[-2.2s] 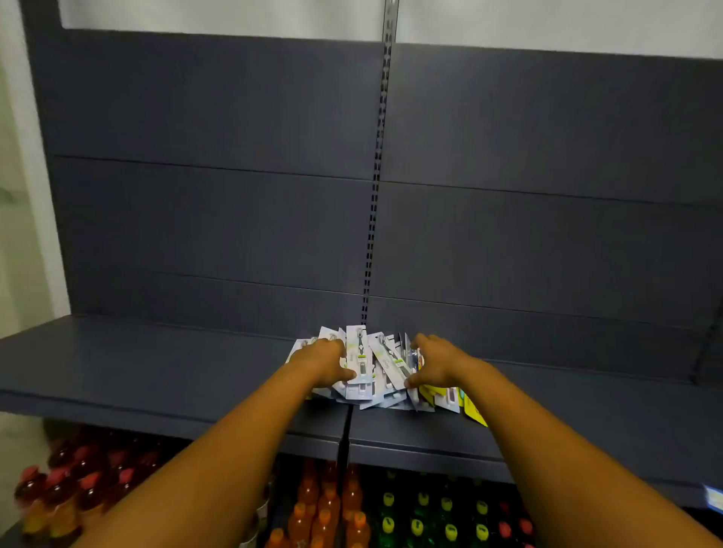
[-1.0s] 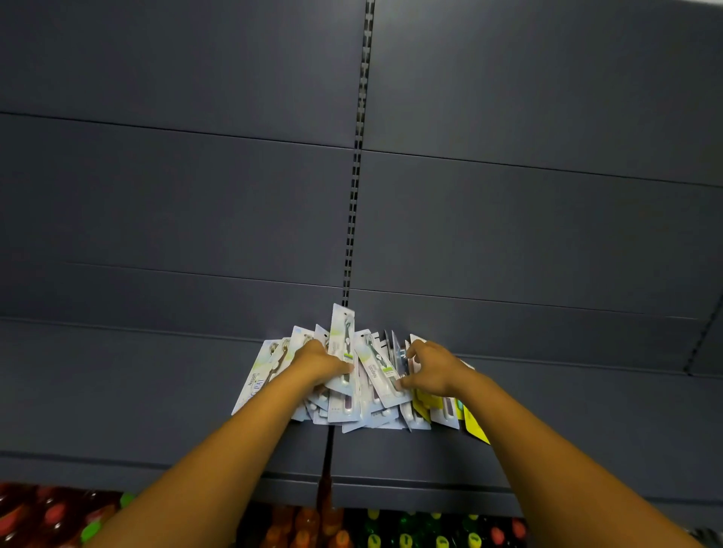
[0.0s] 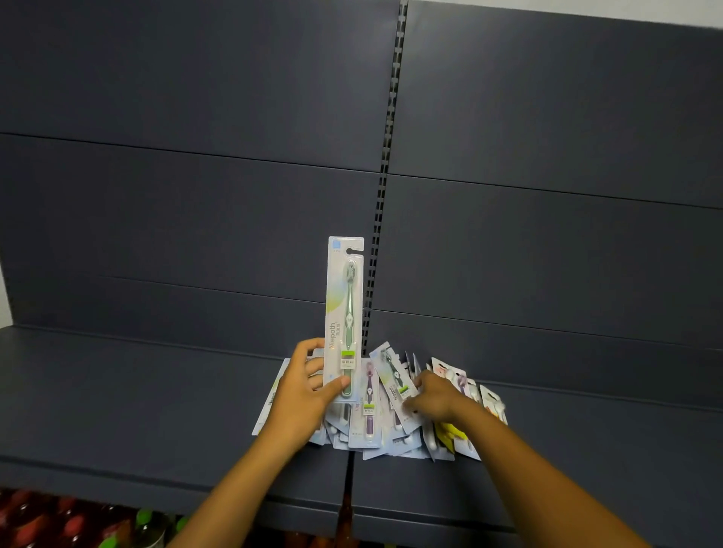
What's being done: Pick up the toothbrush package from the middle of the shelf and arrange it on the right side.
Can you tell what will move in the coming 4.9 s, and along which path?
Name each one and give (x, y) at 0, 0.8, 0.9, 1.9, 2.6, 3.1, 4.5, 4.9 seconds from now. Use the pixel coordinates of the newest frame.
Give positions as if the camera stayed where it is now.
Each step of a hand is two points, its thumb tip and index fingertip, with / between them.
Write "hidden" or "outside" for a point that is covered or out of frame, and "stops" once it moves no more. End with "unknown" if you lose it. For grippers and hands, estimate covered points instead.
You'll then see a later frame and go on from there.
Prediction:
green toothbrush in white package: (345, 319) (466, 325) (521, 337) outside outside outside (714, 450) (714, 450)
green toothbrush in white package: (396, 385) (537, 350) (598, 367) outside outside outside outside outside
left hand: (348, 379)/(332, 345) (469, 390)/(459, 354) (526, 405)/(515, 366) outside outside outside outside outside
right hand: (404, 404)/(411, 390) (541, 406)/(543, 389) (604, 426)/(607, 409) outside outside outside outside outside

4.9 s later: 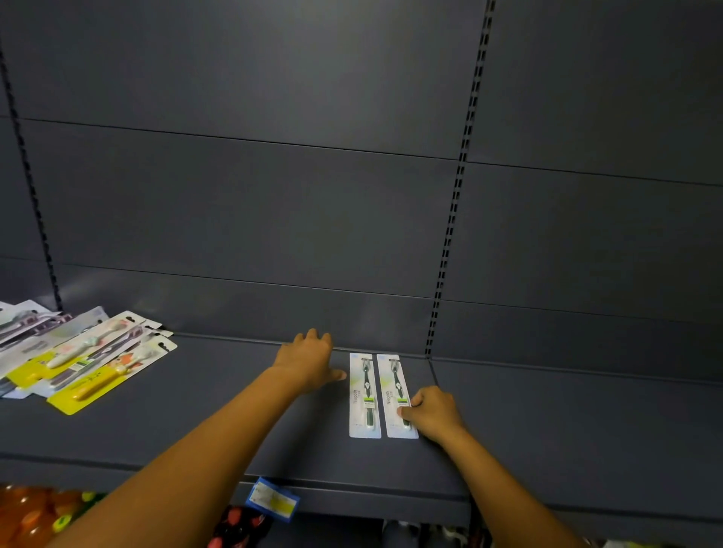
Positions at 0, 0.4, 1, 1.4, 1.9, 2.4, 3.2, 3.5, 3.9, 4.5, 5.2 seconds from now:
green toothbrush in white package: (396, 395) (399, 377) stops
blue toothbrush in white package: hidden hidden hidden hidden hidden hidden (11, 347) (11, 347) (24, 348) (11, 344) (4, 328)
left hand: (344, 373)/(328, 339) (307, 376)/(296, 350) (146, 380)/(140, 350) outside outside outside outside outside outside outside outside
right hand: (402, 411)/(415, 418) (395, 393)/(407, 382) (257, 377)/(279, 332) (86, 383)/(128, 341) (11, 341)/(48, 311) (19, 316)/(51, 298) outside/(21, 328) outside/(16, 343) (10, 332)/(33, 348) outside/(13, 354) outside/(23, 318)

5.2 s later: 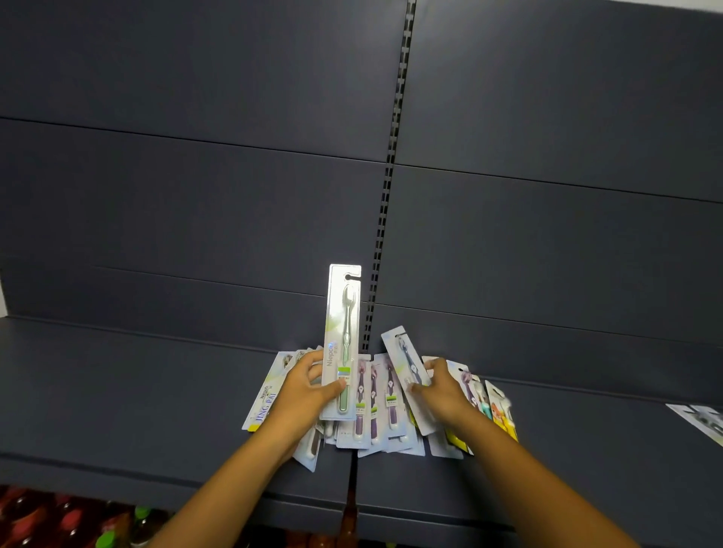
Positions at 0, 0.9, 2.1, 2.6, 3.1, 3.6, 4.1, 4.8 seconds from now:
green toothbrush in white package: (341, 342) (553, 339) outside outside outside outside stops
blue toothbrush in white package: (410, 380) (620, 355) outside outside outside outside outside outside
left hand: (345, 382)/(337, 355) (557, 395)/(547, 338) outside outside outside outside outside outside
right hand: (412, 382)/(422, 369) (625, 401)/(632, 358) outside outside outside outside outside outside

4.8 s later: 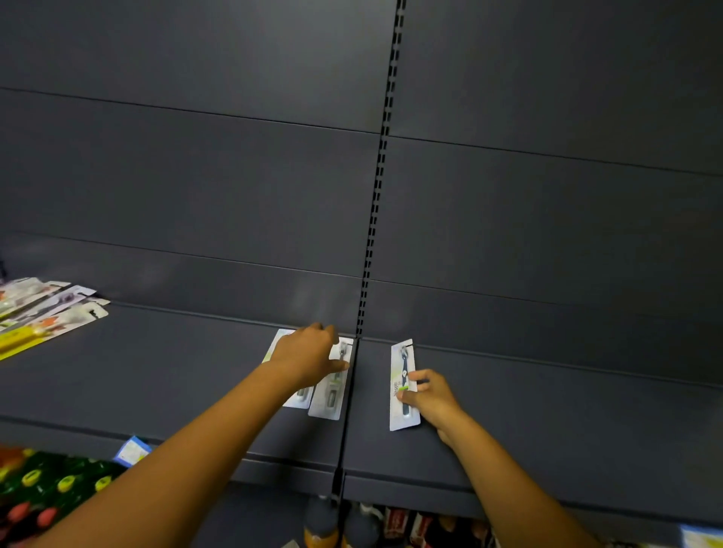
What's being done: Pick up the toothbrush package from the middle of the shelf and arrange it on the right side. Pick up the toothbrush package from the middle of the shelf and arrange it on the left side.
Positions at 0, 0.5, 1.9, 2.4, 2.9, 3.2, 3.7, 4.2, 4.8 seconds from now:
left hand: (348, 362)/(335, 335) (348, 365)/(334, 340) outside outside outside outside outside outside outside
right hand: (397, 395)/(406, 379) (398, 401)/(408, 394) outside outside outside outside outside outside outside

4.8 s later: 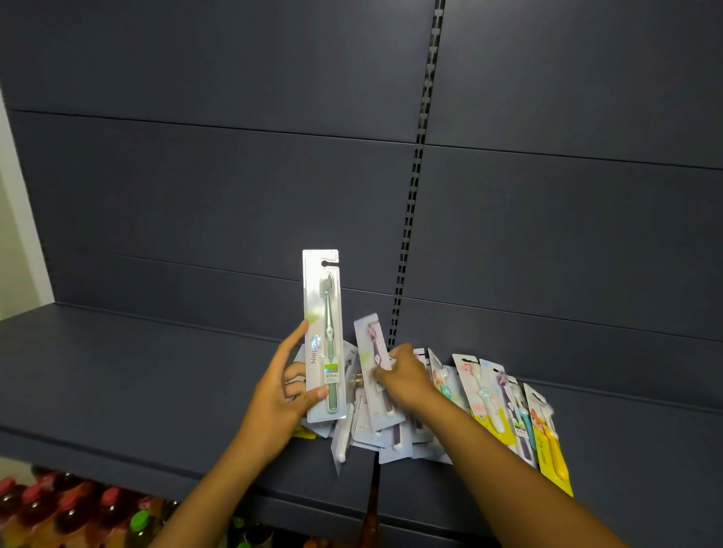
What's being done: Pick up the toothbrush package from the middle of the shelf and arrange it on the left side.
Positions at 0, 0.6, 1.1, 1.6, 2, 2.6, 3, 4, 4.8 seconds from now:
green toothbrush in white package: (324, 334) (383, 314) (556, 340) (682, 385) outside outside outside outside outside
pink toothbrush in white package: (378, 372) (451, 315) (626, 339) outside outside outside outside outside (655, 455)
left hand: (330, 389)/(308, 326) (395, 371)/(389, 318) (602, 423)/(595, 356) outside outside outside outside (704, 453)/(654, 403) (651, 454)/(610, 410)
right hand: (374, 367)/(390, 353) (465, 353)/(466, 313) (664, 389)/(668, 348) outside outside outside outside outside (700, 478)/(704, 470)

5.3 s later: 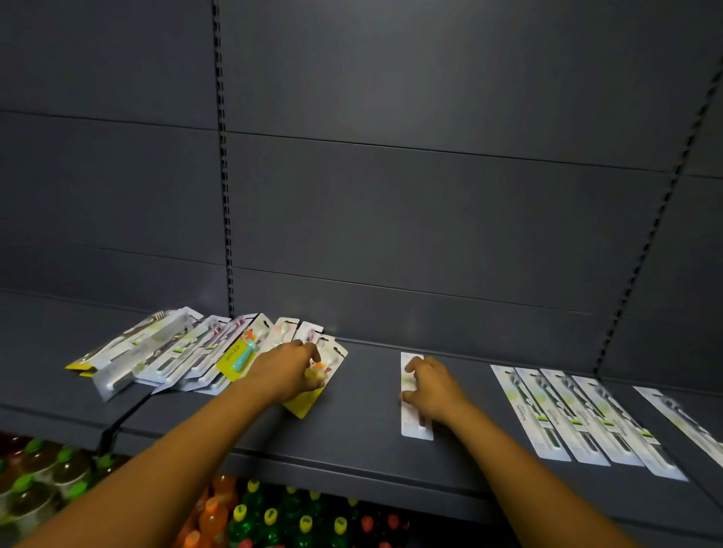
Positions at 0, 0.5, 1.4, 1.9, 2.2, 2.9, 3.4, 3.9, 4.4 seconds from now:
brown toothbrush in white and yellow package: (119, 340) (119, 340) (119, 340) (114, 339) (108, 305) (100, 295) (111, 286) (119, 278) (210, 291)
green toothbrush in white package: hidden hidden (180, 349) (180, 349) (180, 349) (179, 348) (185, 329) (197, 276) (297, 292)
left hand: (324, 379)/(319, 354) (172, 363)/(175, 340) (133, 332)/(125, 324) (130, 334)/(116, 336) (106, 300)/(108, 303) (86, 316)/(98, 300) (98, 302)/(99, 280) (108, 291)/(103, 266) (202, 317)/(204, 282)
right hand: (401, 390)/(407, 367) (268, 379)/(283, 343) (199, 324)/(214, 304) (201, 324)/(217, 302) (193, 327)/(209, 307) (155, 342)/(179, 347) (174, 320)/(183, 325) (187, 295)/(190, 273) (283, 328)/(290, 300)

